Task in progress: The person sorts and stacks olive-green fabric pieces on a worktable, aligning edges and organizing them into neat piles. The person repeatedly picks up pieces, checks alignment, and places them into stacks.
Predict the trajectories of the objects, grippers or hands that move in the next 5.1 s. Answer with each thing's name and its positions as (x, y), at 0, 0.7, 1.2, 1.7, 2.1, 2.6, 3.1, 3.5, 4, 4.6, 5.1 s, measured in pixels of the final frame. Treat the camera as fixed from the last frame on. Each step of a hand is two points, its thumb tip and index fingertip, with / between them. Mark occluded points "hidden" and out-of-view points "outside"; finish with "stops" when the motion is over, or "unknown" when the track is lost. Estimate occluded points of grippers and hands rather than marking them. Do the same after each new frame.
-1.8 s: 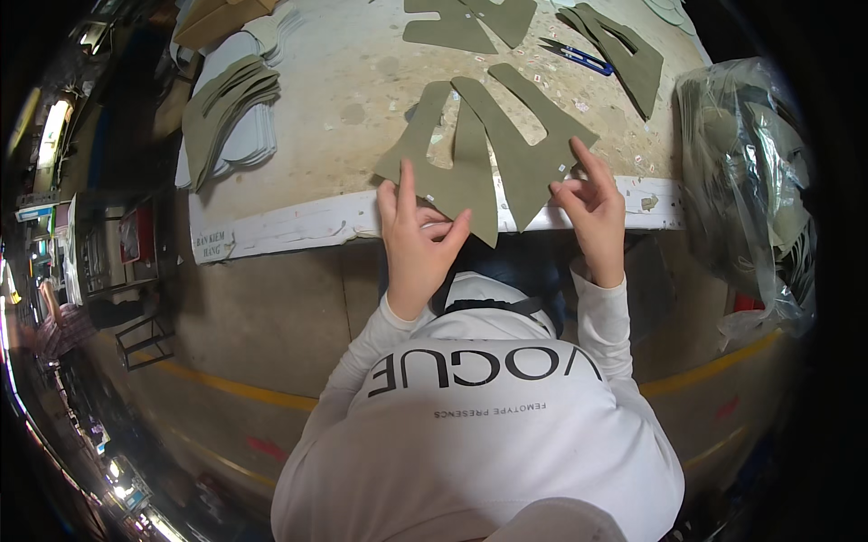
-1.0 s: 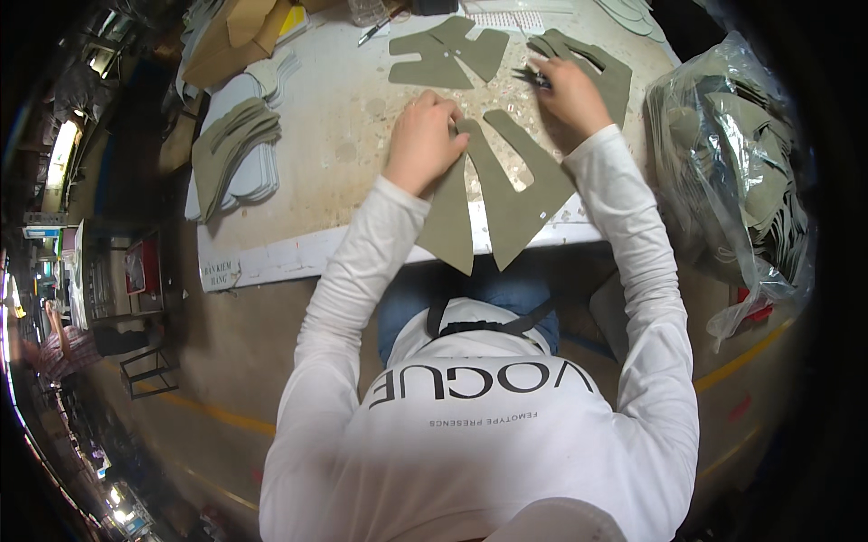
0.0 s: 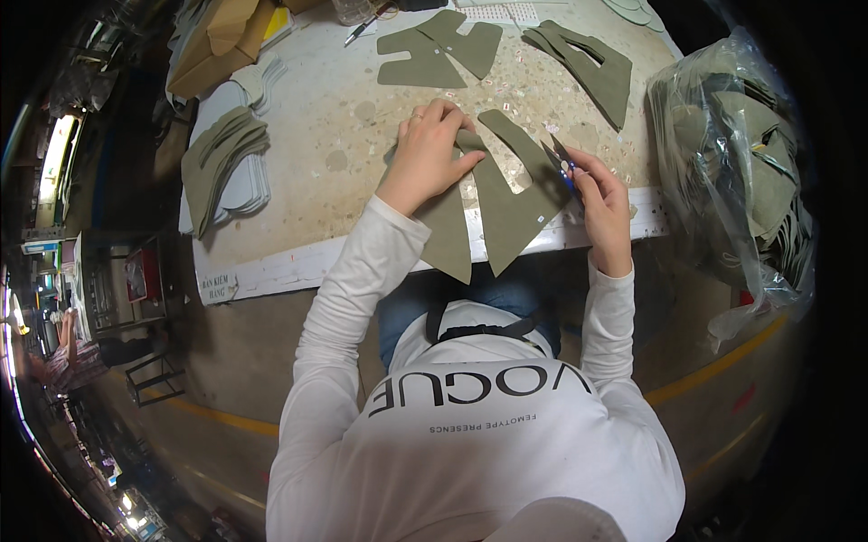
blue thread snips: (566, 168) (512, 205) (505, 213) (558, 195) (605, 151) stops
large olive notched fabric piece: (445, 228) (445, 228) (445, 228) (445, 228) (445, 228) (416, 223) (421, 226) (406, 157) stops
large olive notched fabric piece: (518, 211) (506, 228) (502, 237) (521, 222) (523, 213) (513, 216) (518, 207) (517, 216) stops
small olive notched fabric piece: (425, 64) (425, 64) (425, 64) (425, 64) (425, 64) (425, 64) (425, 64) (425, 64) (428, 67) (283, 146) (271, 250)
small olive notched fabric piece: (468, 45) (468, 45) (468, 45) (468, 45) (468, 45) (468, 45) (468, 45) (468, 45) (466, 43) (466, 130) (422, 224)
left hand: (470, 150)/(468, 131) (481, 166)/(481, 167) (485, 172)/(489, 163) (488, 199)/(486, 185) (422, 171)/(419, 166) (438, 276)/(452, 257) (460, 278)/(469, 262) (331, 161)/(330, 151) (408, 87)/(385, 79) (256, 129)/(259, 111) (240, 253)/(240, 231)
right hand: (574, 169)/(559, 150) (508, 195)/(515, 206) (499, 186)/(504, 205) (543, 192)/(550, 198) (588, 145)/(604, 133) (525, 234)/(518, 195) (506, 263)/(496, 241) (591, 115)/(583, 107) (480, 42)/(500, 35) (492, 110)/(468, 83) (470, 237)/(458, 198)

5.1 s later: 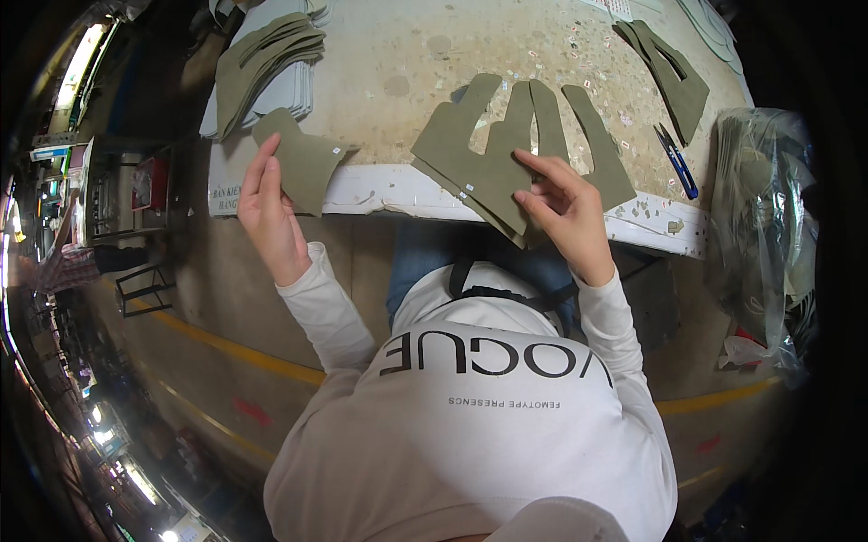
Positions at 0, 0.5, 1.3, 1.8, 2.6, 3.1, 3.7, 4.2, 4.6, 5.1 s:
large olive notched fabric piece: (471, 108) (471, 108) (471, 108) (471, 108) (470, 99) (454, 180) (450, 166) (383, 198) (378, 179) (449, 183)
large olive notched fabric piece: (606, 176) (606, 176) (606, 176) (606, 176) (594, 116) (633, 198) (711, 195) (522, 160) (538, 164) (564, 169)
small olive notched fabric piece: (306, 163) (355, 147) (528, 178) (565, 191) (570, 189) (634, 203) (706, 187) (518, 160) (539, 167) (564, 173)
small olive notched fabric piece: (481, 172) (458, 150) (458, 150) (458, 150) (475, 178) (457, 182) (452, 160) (381, 191) (376, 175) (452, 175)
left hand: (267, 161)/(271, 139) (341, 136)/(336, 100) (494, 198)/(496, 156) (536, 205)/(546, 161) (438, 187)/(414, 157) (424, 173)/(415, 153) (424, 150)/(421, 122) (368, 182)/(357, 155) (359, 176)/(356, 139) (424, 158)/(450, 93)
right hand: (522, 200)/(519, 157) (565, 191)/(569, 155) (565, 166)/(583, 146) (618, 186)/(638, 159) (588, 206)/(624, 157) (655, 203)/(666, 181) (733, 177)/(735, 135) (537, 153)/(521, 104) (550, 155)/(540, 118) (586, 215)/(593, 184)

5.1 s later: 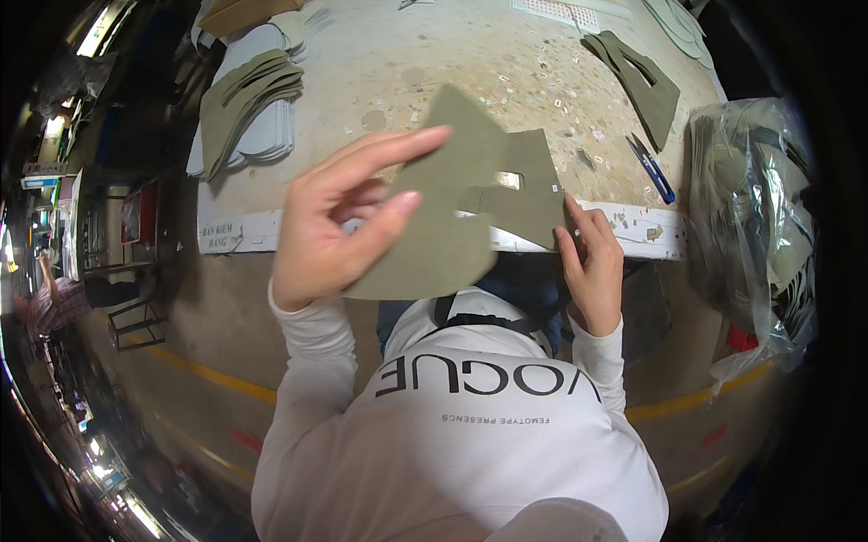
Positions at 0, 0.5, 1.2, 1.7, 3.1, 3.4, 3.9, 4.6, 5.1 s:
large olive notched fabric piece: (427, 217) (421, 189) (414, 198) (408, 203) hidden hidden hidden hidden hidden
large olive notched fabric piece: (540, 190) (542, 188) (625, 169) (477, 193) hidden hidden hidden hidden hidden
small olive notched fabric piece: (541, 192) (542, 192) (626, 172) hidden hidden hidden hidden hidden hidden
small olive notched fabric piece: (427, 214) (423, 186) (413, 196) hidden hidden hidden hidden hidden hidden
thick stack of olive fabric pieces: (241, 100) (241, 100) (241, 100) (241, 100) (241, 100) (243, 103) (244, 103) (428, 94) (497, 86)
left hand: (402, 197)/(422, 132) (408, 194)/(416, 152) (393, 195)/(391, 157) (395, 199)/(391, 156) (210, 125)/(206, 113) (219, 123)/(211, 142) (223, 112)/(222, 121) (388, 73)/(393, 65) (463, 63)/(474, 62)
right hand: (565, 232)/(570, 201) (567, 217)/(569, 182) (629, 169)/(620, 116) (414, 203)/(402, 167) (511, 140)/(502, 126) (509, 143)/(499, 128) (504, 146)/(494, 131) (456, 89)/(440, 168) (597, 82)/(524, 54)

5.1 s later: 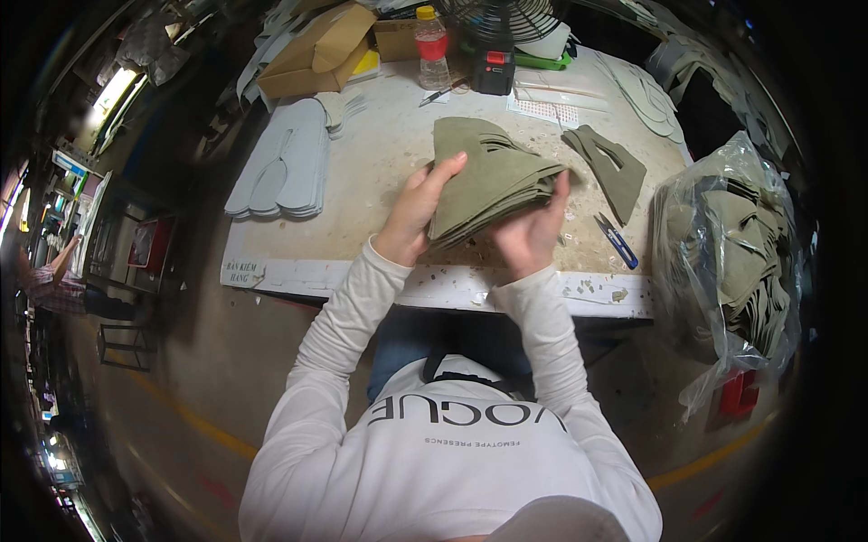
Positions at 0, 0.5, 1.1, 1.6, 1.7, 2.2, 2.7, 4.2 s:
thick stack of olive fabric pieces: (484, 176) (497, 181) (485, 180) (485, 180) (485, 180) (485, 180) (483, 183) (421, 148)
thin white tying string: hidden hidden (562, 115) (490, 115) (476, 122) (479, 120) (461, 133) hidden
left hand: (461, 157)/(470, 157) (476, 171)/(473, 170) (451, 169)/(436, 143) (485, 116)/(481, 91) (481, 122)/(482, 125) (448, 127)/(448, 138) (448, 140)/(444, 143) (381, 128)/(409, 130)
right hand: (563, 169)/(509, 150) (568, 154)/(566, 150) (555, 116)/(565, 125) (499, 125)/(499, 120) (492, 124)/(495, 119) (521, 118)/(526, 116) (451, 156)/(472, 147) (459, 145)/(444, 140)

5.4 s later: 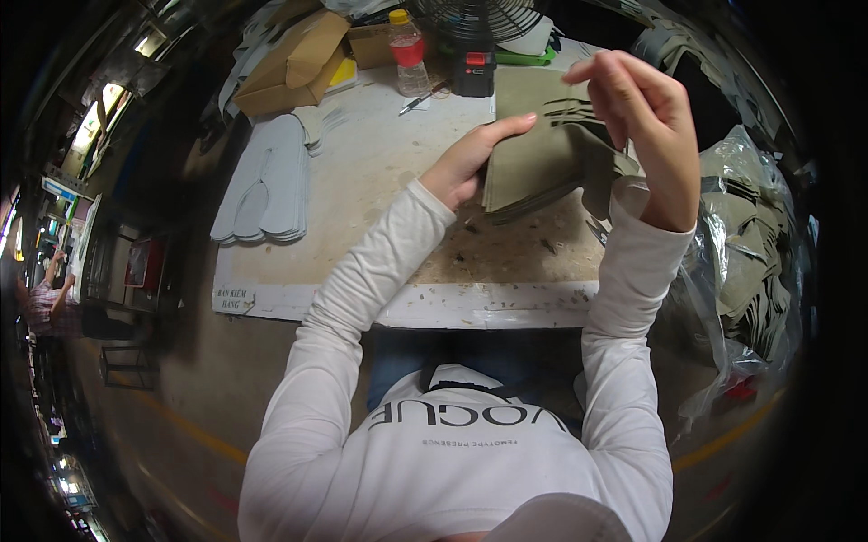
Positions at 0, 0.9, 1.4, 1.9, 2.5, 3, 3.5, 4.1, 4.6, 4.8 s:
thick stack of olive fabric pieces: (545, 146) (477, 192) stops
thin white tying string: hidden (453, 168) (454, 174) (427, 169) (410, 163) (453, 168) (455, 167) (443, 168) (445, 161) (447, 160)
left hand: (523, 125)/(534, 134) (431, 153)/(433, 166) (428, 161)/(424, 174) (424, 161)/(420, 170) (400, 166)/(407, 171) (439, 158)/(443, 167) (440, 155)/(446, 167) (435, 167)/(433, 177) stops
right hand: (595, 61)/(563, 82) (469, 164)/(468, 142) (508, 185)/(496, 154) (420, 182)/(429, 172) (414, 149)/(418, 172) (470, 175)/(479, 149) (473, 190)/(463, 159) (454, 158)/(457, 169) (449, 142)/(451, 161) (458, 142)/(458, 162)

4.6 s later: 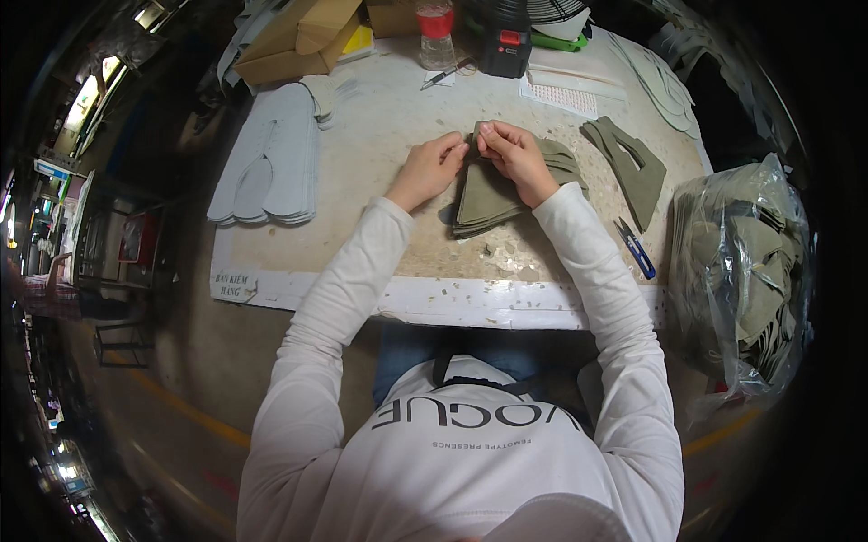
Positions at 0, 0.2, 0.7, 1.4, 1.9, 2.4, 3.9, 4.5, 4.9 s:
thick stack of olive fabric pieces: (505, 184) (505, 184) (505, 184) (505, 184) (505, 184) (505, 184) (620, 385) (656, 387) (628, 389)
thin white tying string: (472, 144) (474, 143) (470, 145) (460, 147) (466, 148) (470, 155) (591, 391) hidden hidden
left hand: (463, 147)/(456, 159) (464, 150)/(455, 159) (459, 145)/(467, 156) (448, 140)/(455, 150) (460, 146)/(460, 159) (453, 143)/(447, 158) (509, 260)/(516, 251) (532, 262)/(536, 260) (537, 278)/(541, 276)
right hand: (480, 124)/(480, 145) (489, 125)/(488, 147) (478, 128)/(473, 151) (474, 156)/(468, 147) (477, 148)/(476, 143) (494, 128)/(492, 136) (633, 393)/(638, 345) (653, 397)/(665, 392) (635, 396)/(646, 398)

